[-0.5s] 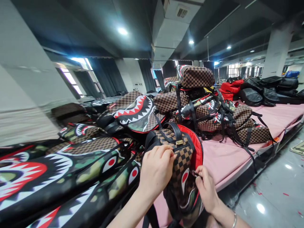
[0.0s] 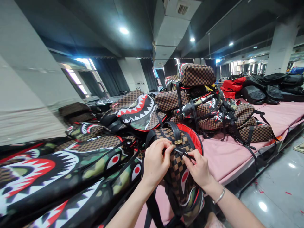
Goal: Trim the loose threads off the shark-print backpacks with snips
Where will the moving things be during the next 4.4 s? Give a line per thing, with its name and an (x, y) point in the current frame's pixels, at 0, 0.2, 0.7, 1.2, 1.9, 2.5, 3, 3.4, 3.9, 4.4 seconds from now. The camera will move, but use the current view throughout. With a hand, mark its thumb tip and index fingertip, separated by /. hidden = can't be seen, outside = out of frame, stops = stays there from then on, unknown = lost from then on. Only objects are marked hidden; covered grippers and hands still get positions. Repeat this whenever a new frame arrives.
shark-print checkered and camo backpack: (178, 172) (178, 174) (179, 177) (178, 175) (172, 173) (173, 168) (158, 180) (153, 187) stops
thread snips with red ribbon: (184, 154) (186, 153) (199, 172) (185, 196) (194, 189) (205, 152) (181, 154) (156, 150) (157, 155) (162, 151)
left hand: (171, 146)/(171, 151) (166, 150)/(166, 155) (179, 194)/(174, 191) (174, 190)/(174, 193) (148, 199)/(158, 199) (150, 173)/(151, 178) (167, 185)/(172, 182) (126, 164)/(133, 158) (141, 162)/(146, 159) (148, 156)/(149, 160)
right hand: (186, 159)/(187, 157) (190, 155)/(191, 159) (203, 170)/(200, 174) (190, 195)/(187, 207) (195, 196)/(190, 199) (203, 155)/(208, 158) (175, 156)/(178, 152) (156, 156)/(161, 151) (158, 158)/(162, 156) (159, 152)/(164, 151)

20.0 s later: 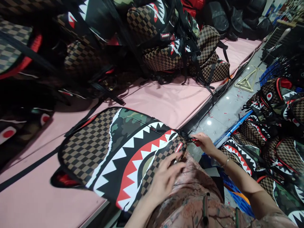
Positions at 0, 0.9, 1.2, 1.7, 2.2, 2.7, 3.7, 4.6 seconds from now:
shark-print checkered and camo backpack: (121, 157) (125, 155) (125, 156) (123, 157) (123, 159) (123, 159) (122, 158) (120, 163)
thread snips with red ribbon: (193, 139) (188, 138) (188, 137) (182, 143) (182, 148) (189, 136) (184, 138) (181, 140)
left hand: (177, 170)/(183, 162) (172, 173)/(174, 171) (168, 175)/(170, 172) (168, 174)/(169, 172) (169, 174)/(171, 172) (170, 163)/(172, 160) (157, 175)/(158, 173) (148, 183)/(150, 179)
right hand: (195, 142)/(190, 138) (189, 138)/(186, 140) (191, 137)/(187, 138) (187, 141)/(182, 144) (185, 149)/(180, 153) (191, 137)/(188, 138) (186, 139)/(183, 141) (185, 144)/(183, 143)

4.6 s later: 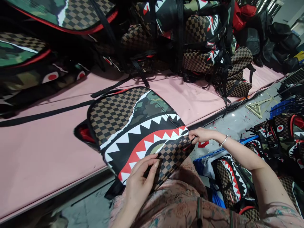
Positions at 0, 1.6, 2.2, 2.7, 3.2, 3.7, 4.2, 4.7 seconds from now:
shark-print checkered and camo backpack: (140, 138) (121, 135) (118, 137) (132, 143) (106, 145) (134, 136) (114, 142) (111, 139)
thread snips with red ribbon: (192, 139) (161, 107) (179, 119) (184, 153) (93, 184) (148, 169) (110, 173) (102, 175)
left hand: (157, 166)/(158, 163) (146, 97)/(148, 105) (142, 137)/(150, 136) unknown
right hand: (194, 144)/(193, 142) (164, 108)/(163, 107) (178, 118)/(178, 119) (180, 153)/(175, 153) (57, 195)/(33, 202) (143, 173)/(143, 167) (109, 175)/(103, 174) (107, 174)/(99, 175)

